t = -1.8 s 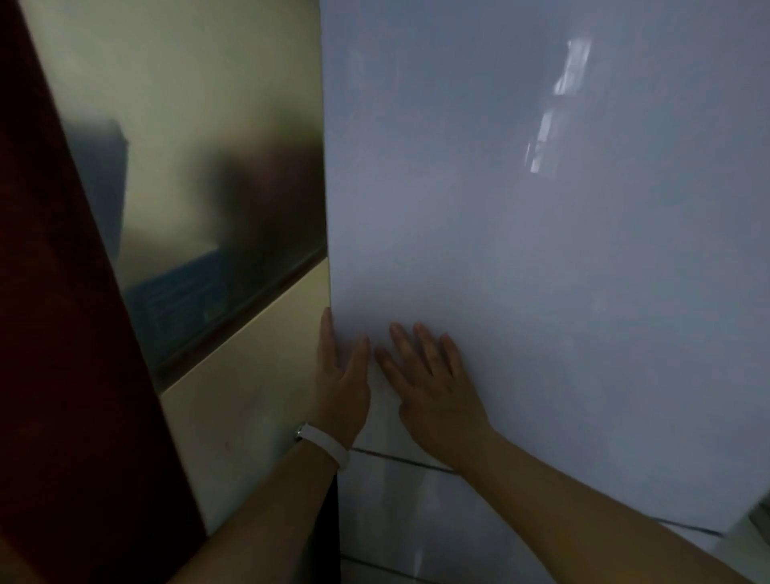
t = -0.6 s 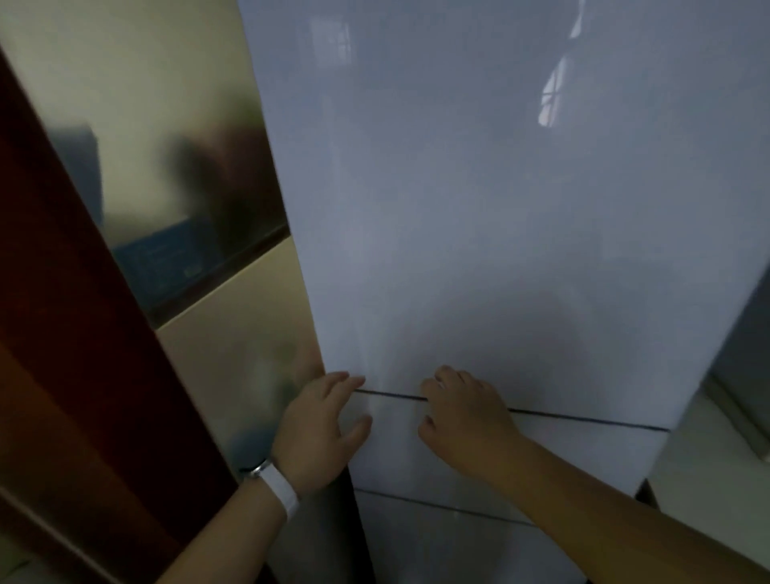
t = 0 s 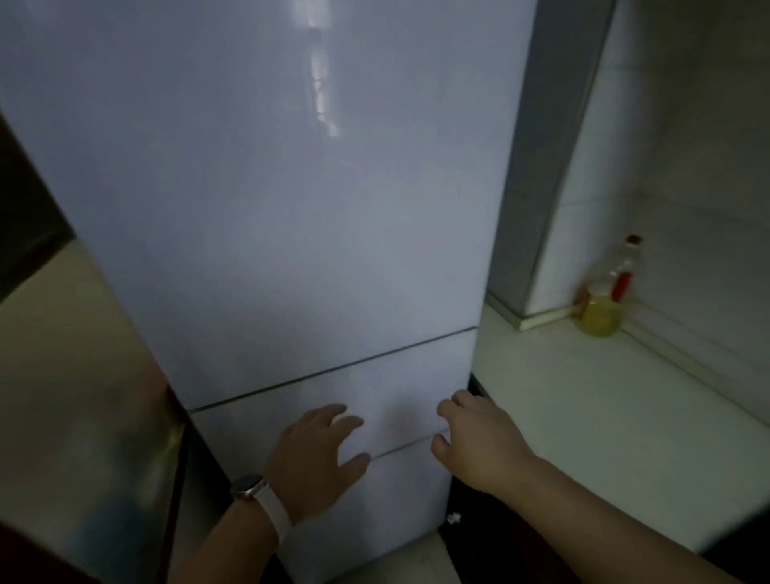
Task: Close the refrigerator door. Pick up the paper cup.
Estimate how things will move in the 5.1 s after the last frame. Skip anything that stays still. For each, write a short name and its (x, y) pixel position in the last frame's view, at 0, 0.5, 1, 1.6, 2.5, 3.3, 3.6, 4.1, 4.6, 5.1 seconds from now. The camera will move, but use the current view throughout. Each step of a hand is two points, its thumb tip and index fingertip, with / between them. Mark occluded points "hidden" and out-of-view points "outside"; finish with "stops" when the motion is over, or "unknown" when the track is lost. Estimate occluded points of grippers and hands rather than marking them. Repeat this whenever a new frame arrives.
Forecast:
left hand: (369, 462)/(359, 431) outside/(506, 519) outside unknown
right hand: (431, 431)/(436, 417) outside outside unknown

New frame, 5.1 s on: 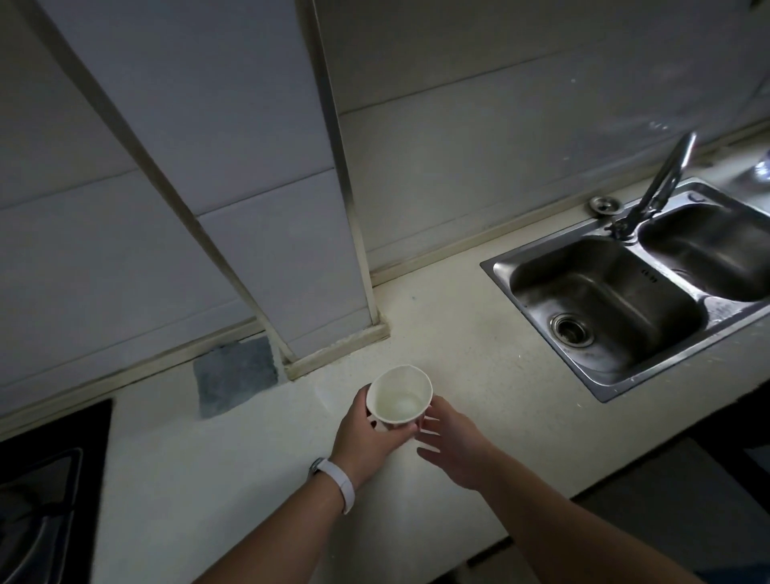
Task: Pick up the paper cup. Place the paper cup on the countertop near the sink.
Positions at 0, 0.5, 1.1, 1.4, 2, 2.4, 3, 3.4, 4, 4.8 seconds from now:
red and white paper cup: (399, 399) (464, 426) (598, 449) (740, 466) outside outside outside outside outside outside
left hand: (417, 427)/(390, 387) (470, 473)/(454, 413) (621, 510)/(596, 425) (767, 533)/(756, 453) outside outside outside outside outside outside
right hand: (419, 395)/(410, 412) (485, 431)/(462, 448) (620, 462)/(585, 471) outside/(719, 490) outside outside outside outside outside outside

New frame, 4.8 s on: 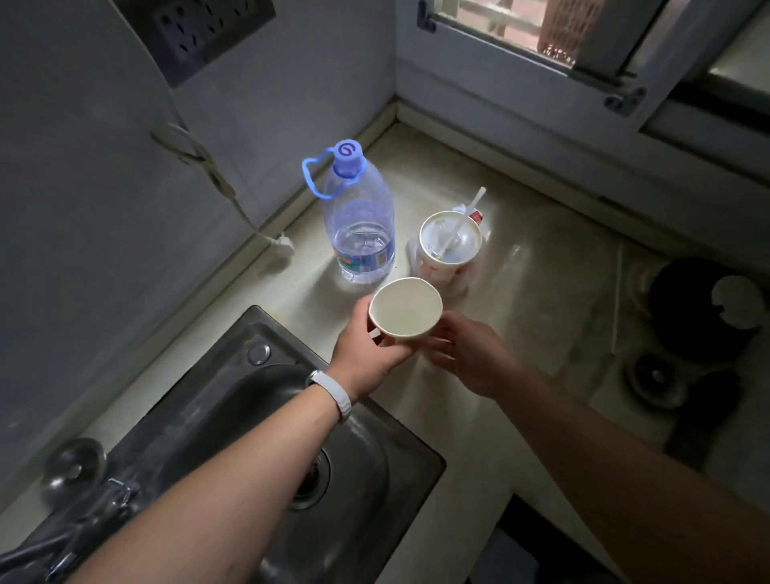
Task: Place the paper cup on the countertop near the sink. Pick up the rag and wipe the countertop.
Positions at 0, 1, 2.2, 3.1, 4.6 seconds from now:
left hand: (415, 348)/(388, 302) (344, 500)/(312, 432) outside unknown
right hand: (430, 321)/(423, 322) (427, 413)/(419, 416) outside unknown

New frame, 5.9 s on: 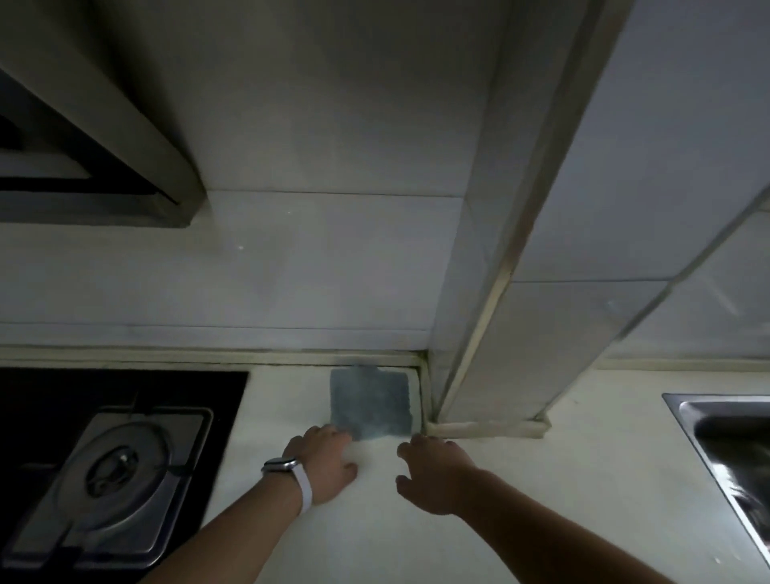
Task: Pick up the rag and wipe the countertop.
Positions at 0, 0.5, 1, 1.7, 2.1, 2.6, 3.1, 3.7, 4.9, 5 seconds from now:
blue-gray rag: (371, 402) (366, 398) (369, 416) (385, 549) (384, 568) (426, 573) (600, 582) (733, 570) (554, 478) (533, 477)
left hand: (355, 464)/(350, 442) (366, 399)/(360, 365) (366, 437)/(363, 413) outside/(373, 565) outside/(368, 568) outside outside outside/(731, 550) (560, 508)/(544, 461) (541, 505)/(524, 458)
right hand: (397, 473)/(403, 451) (365, 405)/(368, 370) (361, 444)/(369, 406) outside/(387, 564) outside/(384, 560) outside/(431, 564) outside outside/(751, 562) (556, 524)/(553, 465) (535, 520)/(532, 462)

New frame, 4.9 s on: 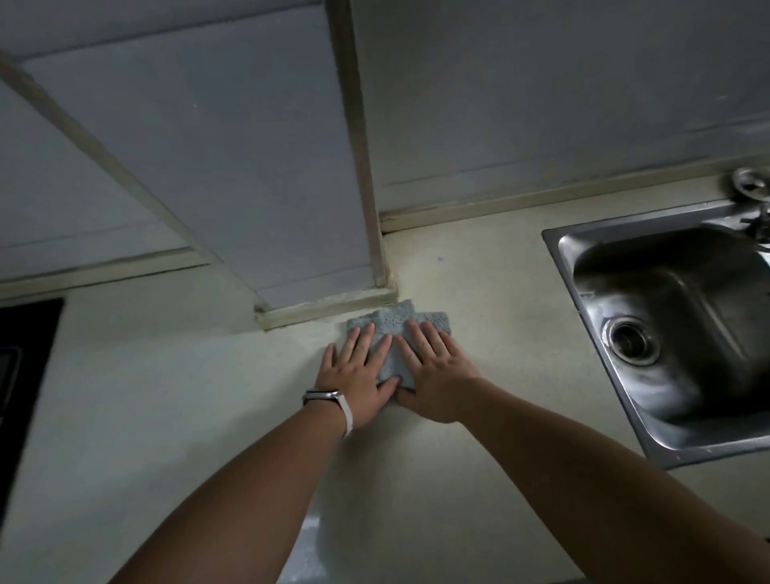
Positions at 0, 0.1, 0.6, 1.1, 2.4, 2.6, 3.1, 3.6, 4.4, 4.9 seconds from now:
blue-gray rag: (398, 343) (375, 346) (267, 367) (193, 410) (482, 447) (527, 432) (532, 398) (397, 398) (242, 431) (249, 434)
left hand: (396, 371)/(387, 328) (375, 372)/(365, 330) (267, 391)/(259, 349) (194, 442)/(184, 399) (488, 495)/(460, 447) (537, 477)/(503, 431) (535, 434)/(517, 382) (401, 436)/(385, 385) (225, 462)/(215, 422) (213, 430)/(220, 432)
right hand: (386, 388)/(396, 331) (364, 389)/(374, 332) (254, 408)/(269, 351) (181, 463)/(197, 398) (494, 506)/(485, 434) (541, 490)/(535, 420) (535, 449)/(530, 381) (393, 452)/(395, 387) (244, 458)/(251, 405) (277, 411)/(290, 396)

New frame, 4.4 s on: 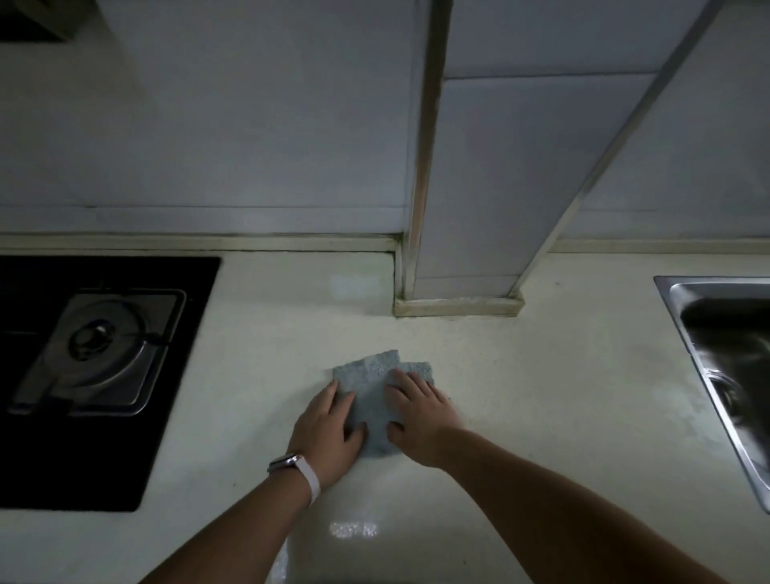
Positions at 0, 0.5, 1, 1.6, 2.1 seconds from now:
blue-gray rag: (380, 399) (386, 403) (377, 403) (344, 357) (343, 266)
left hand: (366, 422)/(352, 387) (358, 392)/(360, 396) (349, 391)/(354, 398) (324, 331)/(326, 326) (314, 241)/(314, 243)
right hand: (385, 422)/(388, 378) (414, 387)/(419, 378) (399, 395)/(399, 386) (363, 346)/(358, 356) (355, 258)/(355, 250)

